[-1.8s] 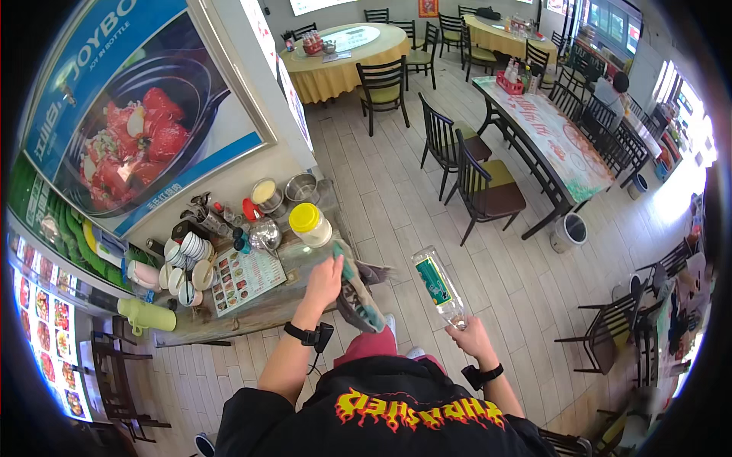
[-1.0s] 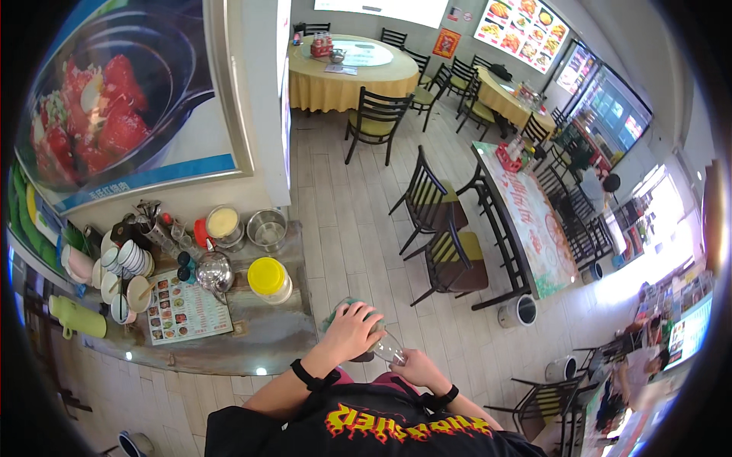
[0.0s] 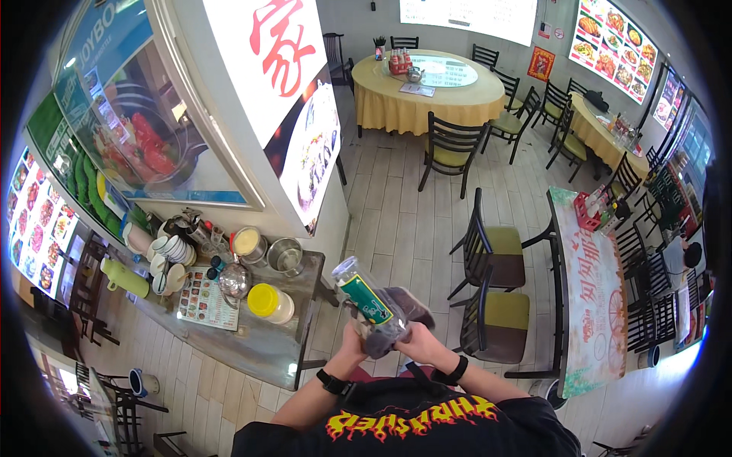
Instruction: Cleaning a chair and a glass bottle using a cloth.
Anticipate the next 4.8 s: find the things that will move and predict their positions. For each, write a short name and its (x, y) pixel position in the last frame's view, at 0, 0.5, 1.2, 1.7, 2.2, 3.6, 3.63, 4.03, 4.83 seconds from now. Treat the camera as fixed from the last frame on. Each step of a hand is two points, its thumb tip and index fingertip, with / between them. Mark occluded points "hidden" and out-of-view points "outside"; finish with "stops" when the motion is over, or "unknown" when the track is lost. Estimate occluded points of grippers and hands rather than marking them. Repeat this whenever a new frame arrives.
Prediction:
clear glass bottle with green label and red cap: (371, 303) (381, 302) (324, 309) (337, 301) (323, 310) (403, 310) (407, 311) (441, 310) (372, 286)
green and gray cloth: (392, 320) (379, 325) (308, 310) (313, 297) (312, 297) (377, 299) (380, 298) (429, 327) (375, 314)
left hand: (356, 307)/(372, 304) (336, 304)/(395, 283) (293, 278)/(317, 277) (297, 270)/(323, 268) (272, 273)/(309, 267) (373, 264)/(398, 265) (377, 261)/(402, 261) (420, 324)/(435, 280) (364, 279)/(386, 281)
right hand: (394, 343)/(399, 342) (404, 355)/(409, 359) (347, 346)/(358, 337) (365, 339)/(377, 329) (363, 349)/(346, 347) (404, 359)/(405, 351) (412, 358)/(404, 354) (429, 350)/(453, 338) (392, 329)/(407, 326)

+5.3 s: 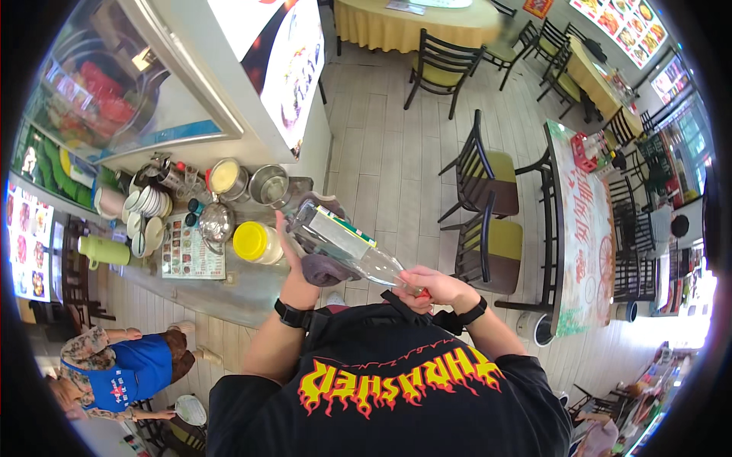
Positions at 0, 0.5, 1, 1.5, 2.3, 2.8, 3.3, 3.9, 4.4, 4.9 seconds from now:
clear glass bottle with green label and red cap: (347, 243) (382, 242) (412, 233) (386, 285) (391, 282) (380, 266) (405, 289) (359, 268) (370, 312) (375, 271)
green and gray cloth: (320, 246) (333, 258) (353, 247) (355, 215) (360, 231) (328, 222) (357, 228) (312, 241) (320, 262) (332, 265)
left hand: (280, 211)/(321, 199) (312, 221)/(338, 226) (323, 214)/(355, 223) (389, 235)/(381, 215) (343, 222)/(353, 215) (313, 205)/(325, 200) (357, 231)/(370, 216) (304, 226)/(313, 218) (287, 260)/(306, 238) (292, 229)/(316, 222)
right hand: (403, 272)/(406, 298) (446, 253)/(429, 237) (390, 271)/(388, 226) (373, 266)/(368, 248) (385, 268)/(373, 271) (386, 286)/(393, 255) (419, 254)/(383, 293) (366, 292)/(368, 256) (384, 303)/(356, 316) (386, 308)/(380, 271)

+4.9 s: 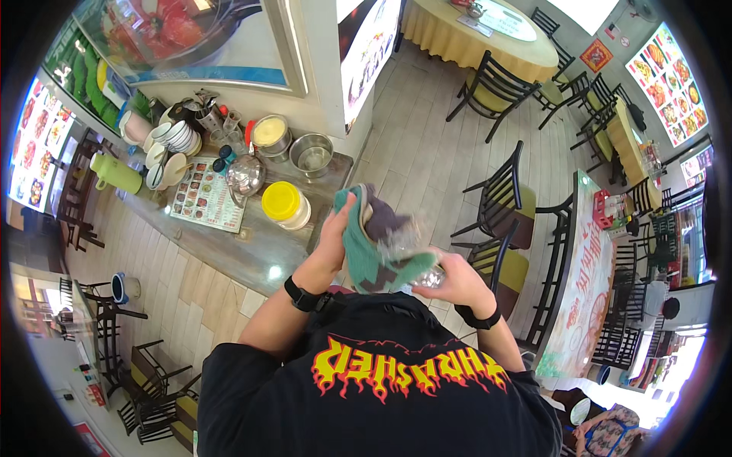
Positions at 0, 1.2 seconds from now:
clear glass bottle with green label and red cap: (414, 258) (396, 250)
green and gray cloth: (375, 242) (382, 219)
left hand: (347, 197)/(370, 197) (396, 257)/(405, 236)
right hand: (414, 296)/(415, 260) (432, 245)/(418, 240)

